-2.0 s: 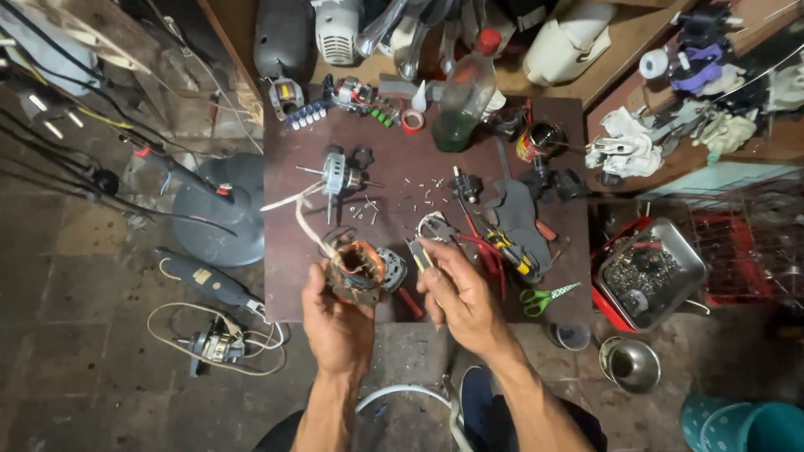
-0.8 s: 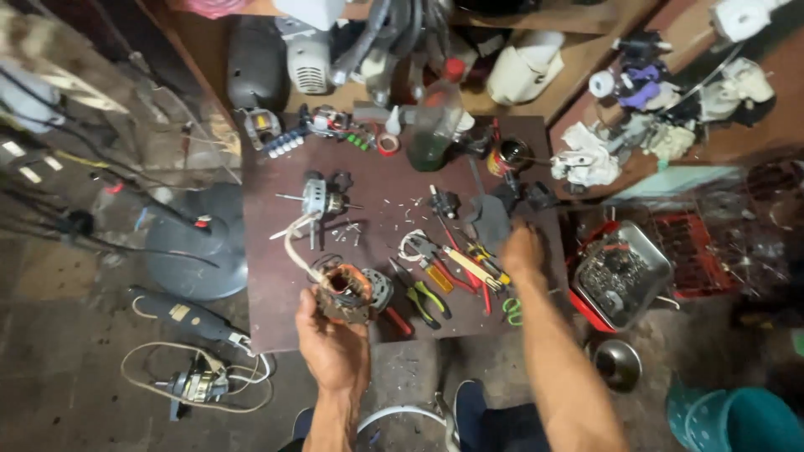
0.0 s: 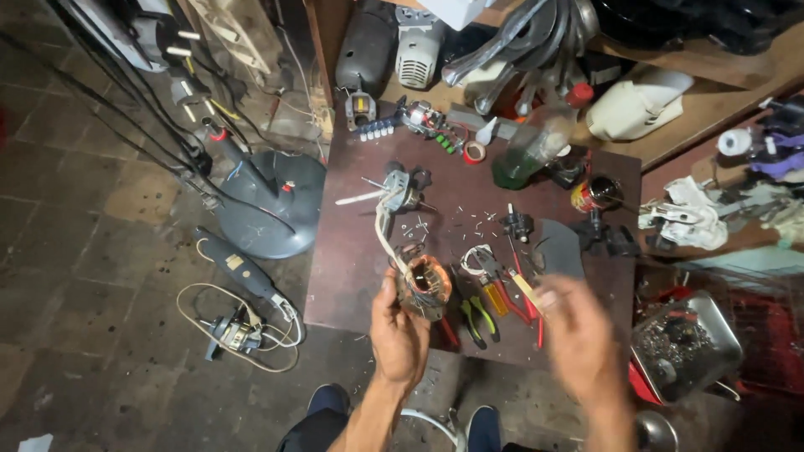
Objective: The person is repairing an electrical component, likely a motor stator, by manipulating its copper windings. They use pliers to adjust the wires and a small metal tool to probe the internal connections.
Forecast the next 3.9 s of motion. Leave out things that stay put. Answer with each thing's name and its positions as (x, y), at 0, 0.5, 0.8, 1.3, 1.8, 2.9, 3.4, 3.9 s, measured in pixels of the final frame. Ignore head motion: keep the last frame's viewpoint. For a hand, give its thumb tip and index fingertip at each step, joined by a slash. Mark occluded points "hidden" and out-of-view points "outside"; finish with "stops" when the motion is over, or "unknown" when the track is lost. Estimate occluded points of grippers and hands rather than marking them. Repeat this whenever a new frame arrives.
copper-wound motor stator with white lead: (425, 285) (436, 295) (444, 299) (446, 296) (448, 292) (452, 299) (447, 300) (442, 298)
left hand: (386, 280)/(416, 255) (398, 297)/(425, 257) (408, 296)/(433, 262) (417, 292)/(439, 268) (417, 287)/(439, 260) (424, 288)/(450, 267) (411, 280)/(451, 281) (401, 276)/(463, 279)
right hand: (548, 299)/(541, 282) (453, 338)/(457, 327) (456, 333)/(462, 328) (456, 324)/(468, 324) (459, 321)/(467, 321) (461, 325)/(482, 340) (457, 327)/(474, 337) (461, 321)/(474, 321)

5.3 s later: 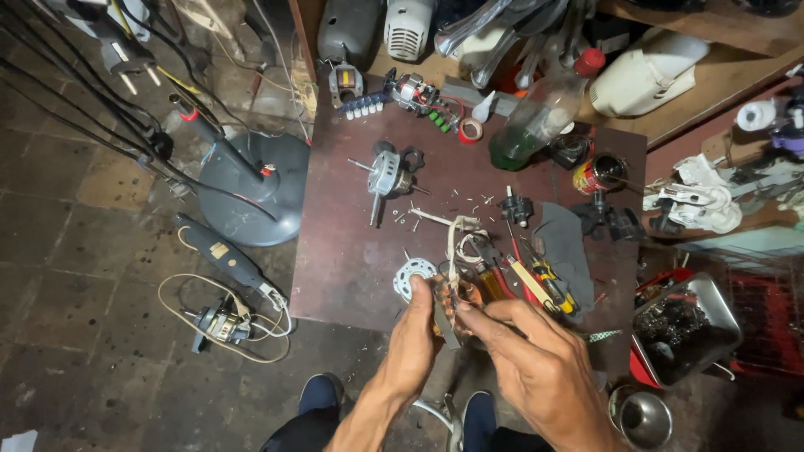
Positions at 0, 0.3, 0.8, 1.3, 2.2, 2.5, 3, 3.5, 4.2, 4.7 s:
copper-wound motor stator with white lead: (452, 309) (456, 309) (454, 305) (447, 308) (435, 302) (445, 299) (454, 289) (461, 310) (466, 319) (469, 320)
small red-handled metal tool: hidden hidden hidden hidden (536, 349) (521, 370) (506, 355) (519, 348) (526, 334) (529, 345)
left hand: (416, 273)/(475, 279) (461, 337)/(465, 281) (454, 330)/(466, 283) (446, 337)/(459, 281) (403, 315)/(449, 283) (409, 319)/(441, 256) (434, 315)/(441, 287) (450, 313)/(451, 289) (459, 318)/(456, 300) (482, 346)/(453, 306)
right hand: (486, 334)/(462, 303) (485, 339)/(466, 307) (477, 330)/(467, 304) (476, 327)/(466, 306) (509, 335)/(497, 313) (463, 347)/(472, 339) (462, 325)/(465, 327) (490, 319)/(489, 323) (499, 312)/(499, 317) (509, 309)/(509, 316)

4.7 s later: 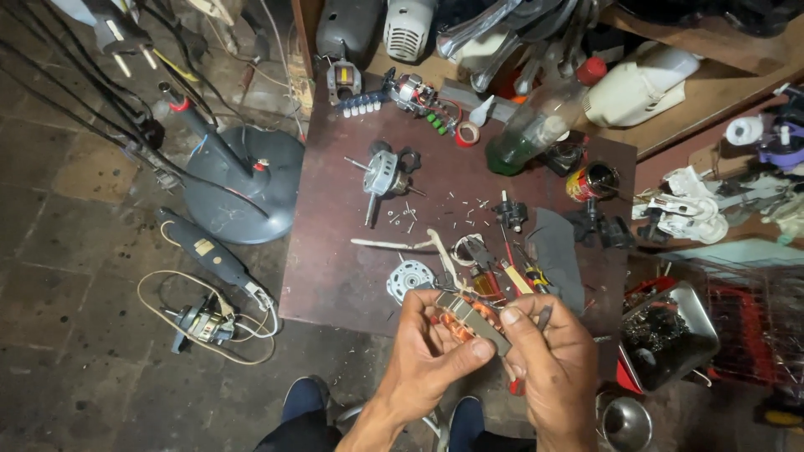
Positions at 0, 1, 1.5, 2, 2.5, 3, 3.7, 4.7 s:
small red-handled metal tool: (530, 349) (530, 345) (528, 341) hidden hidden hidden (545, 357) (546, 361)
left hand: (485, 349)/(453, 308) (483, 352)/(452, 308) (483, 342)/(443, 313) (495, 350)/(434, 312) (502, 356)/(438, 309) (503, 356)/(440, 312) (502, 360)/(439, 312) (501, 360)/(450, 309)
right hand: (511, 312)/(510, 319) (506, 319)/(504, 326) (504, 311)/(504, 317) (519, 327)/(512, 322) (512, 327)/(511, 334) (509, 330)/(512, 337) (507, 330)/(518, 339) (506, 339)/(519, 342)

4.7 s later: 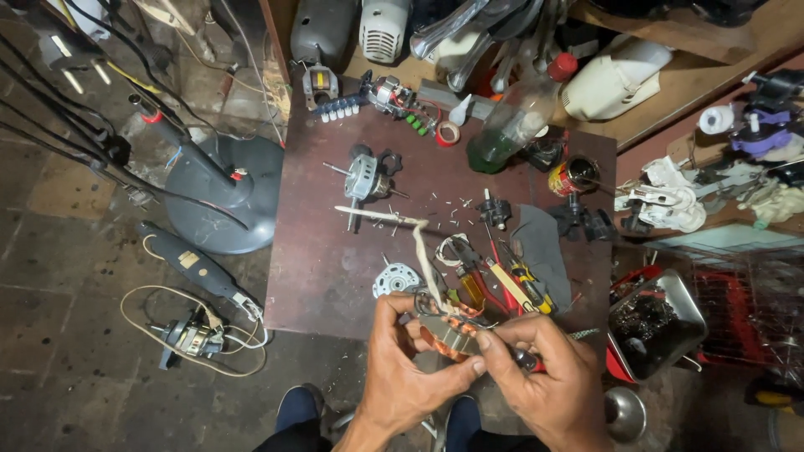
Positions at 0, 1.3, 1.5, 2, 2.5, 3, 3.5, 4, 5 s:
copper-wound motor stator with white lead: (450, 331) (460, 342) (459, 341) (459, 340) (461, 342) (465, 344) (466, 345) (456, 334) (444, 334)
small red-handled metal tool: (528, 360) (547, 359) (547, 360) (548, 370) (544, 365) (546, 360) (546, 357) (549, 355) (540, 357)
left hand: (482, 362)/(431, 312) (480, 376)/(437, 324) (479, 375)/(437, 325) (476, 371)/(434, 325) (473, 375)/(439, 321) (473, 366)/(446, 334) (473, 368)/(446, 334) (475, 356)/(430, 326) (483, 364)/(416, 320)
right hand: (487, 341)/(501, 342) (508, 331)/(503, 324) (509, 332)/(503, 325) (497, 346)/(497, 347) (502, 338)/(501, 335) (503, 331)/(498, 328) (504, 329)/(499, 328) (502, 328)/(502, 325) (490, 331)/(486, 332)

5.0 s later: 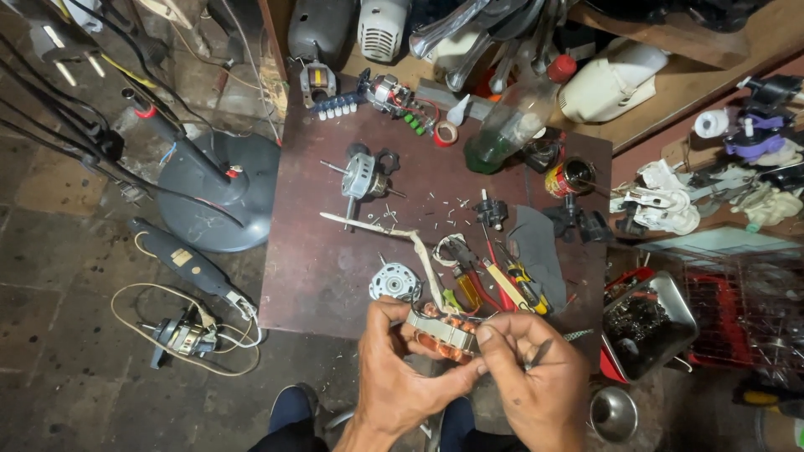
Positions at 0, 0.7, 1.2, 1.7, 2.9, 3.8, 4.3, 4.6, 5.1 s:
small red-handled metal tool: (536, 358) (534, 355) (532, 354) (527, 353) (535, 355) (530, 356) (539, 349) (535, 360) (519, 363)
right hand: (487, 331)/(482, 333) (517, 324)/(499, 328) (487, 332)/(489, 323) (483, 329)/(484, 329) (487, 338)/(490, 344) (485, 332)/(485, 336) (498, 334)/(497, 323) (483, 334)/(480, 325) (480, 327)/(475, 326)

